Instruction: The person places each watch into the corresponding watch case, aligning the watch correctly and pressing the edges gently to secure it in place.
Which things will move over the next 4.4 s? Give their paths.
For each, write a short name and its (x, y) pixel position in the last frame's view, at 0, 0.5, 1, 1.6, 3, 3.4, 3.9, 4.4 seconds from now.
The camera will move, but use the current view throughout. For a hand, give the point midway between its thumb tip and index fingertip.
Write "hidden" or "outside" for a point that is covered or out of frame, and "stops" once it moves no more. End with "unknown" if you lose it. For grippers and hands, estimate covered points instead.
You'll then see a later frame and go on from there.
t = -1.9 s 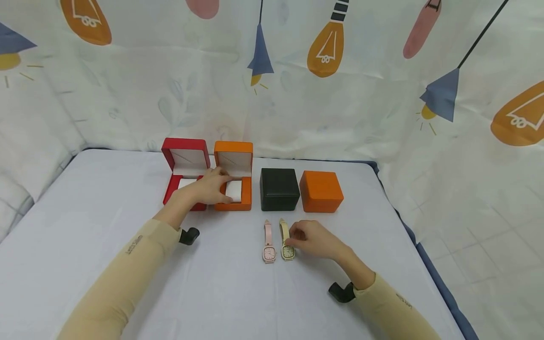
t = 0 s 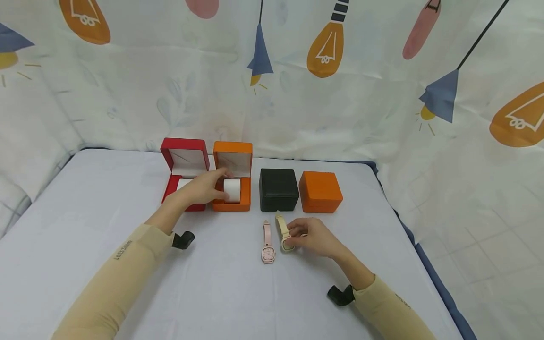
cream wristwatch: (286, 243) (288, 233) (288, 231) (288, 229) (272, 223) stops
white watch cushion: (232, 190) (233, 187) (235, 185) (239, 191) (255, 217) stops
left hand: (222, 189) (222, 185) (224, 182) (226, 188) (244, 214) (246, 213) (247, 207) (250, 209)
right hand: (276, 240) (278, 229) (279, 225) (278, 223) (263, 216) (261, 214) stops

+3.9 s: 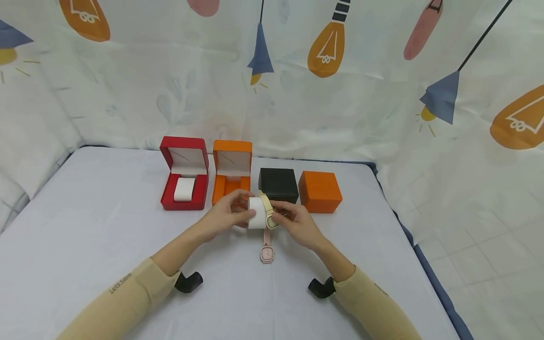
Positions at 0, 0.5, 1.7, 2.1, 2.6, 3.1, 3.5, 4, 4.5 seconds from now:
cream wristwatch: (271, 220) (269, 221) (268, 213) (267, 211) (265, 210) (265, 209) (265, 212) stops

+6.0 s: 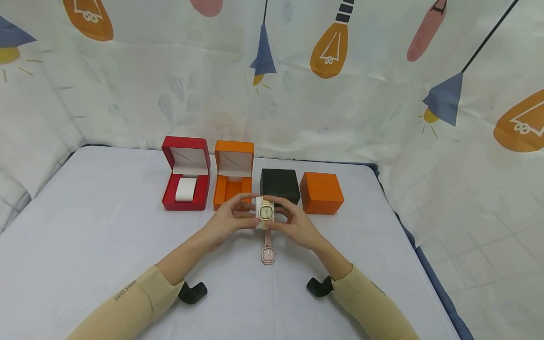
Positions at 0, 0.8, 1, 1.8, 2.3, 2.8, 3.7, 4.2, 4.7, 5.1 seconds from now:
cream wristwatch: (266, 212) (261, 212) (261, 211) (253, 204) (242, 195) (236, 187) stops
white watch cushion: (264, 212) (259, 214) (260, 213) (253, 207) (241, 198) (235, 190) stops
left hand: (248, 210) (247, 212) (248, 213) (240, 208) (229, 198) (221, 188) (221, 187) (221, 188) (220, 188) (219, 182)
right hand: (256, 213) (256, 213) (256, 213) (260, 211) (259, 218) (260, 220) (259, 221) (259, 221) (258, 215) (258, 191)

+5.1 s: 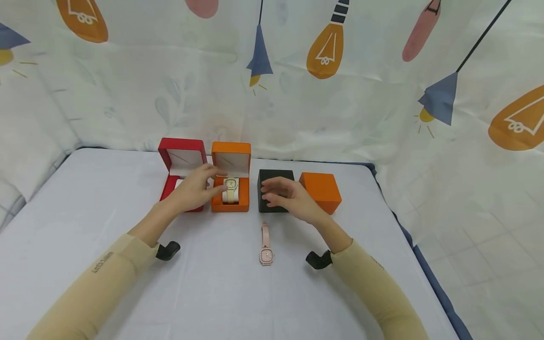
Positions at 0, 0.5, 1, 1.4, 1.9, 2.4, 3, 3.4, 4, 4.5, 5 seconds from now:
orange watch box: (230, 177) (230, 177) (230, 177) (230, 177) (231, 177) (231, 177) (231, 179) (230, 182) (230, 184) stops
left hand: (216, 183) (209, 162) (208, 153) (209, 151) (210, 147) (210, 145) (215, 152) (216, 158) (217, 165) (215, 169) (215, 173)
right hand: (256, 192) (254, 167) (246, 151) (241, 145) (233, 144) (233, 147) (232, 154) (230, 158) (229, 166) (228, 168) (226, 170)

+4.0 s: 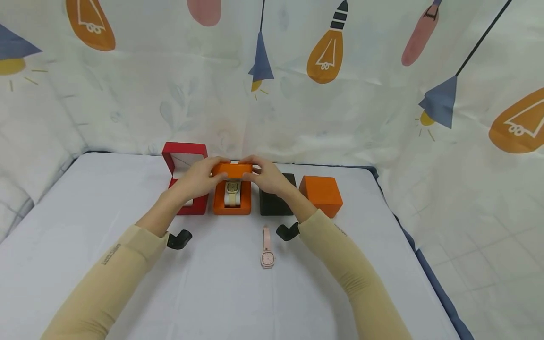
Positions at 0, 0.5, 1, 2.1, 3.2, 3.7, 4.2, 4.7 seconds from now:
left hand: (219, 168) (217, 172) (217, 176) (217, 181) (215, 197) (215, 199) (210, 199) (197, 196)
right hand: (231, 169) (230, 171) (228, 173) (228, 179) (230, 197) (229, 200) (231, 205) (240, 218)

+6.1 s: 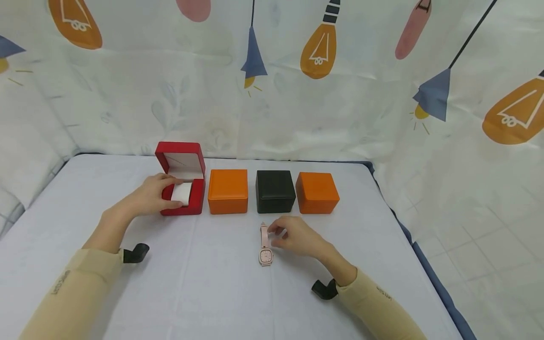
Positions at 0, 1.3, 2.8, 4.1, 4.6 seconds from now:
pink wristwatch: (265, 254) (265, 254) (262, 254) (264, 238) (265, 236)
left hand: (171, 195) (169, 195) (167, 187) (167, 178) (164, 180)
right hand: (261, 241) (258, 248) (251, 252) (255, 235) (257, 231)

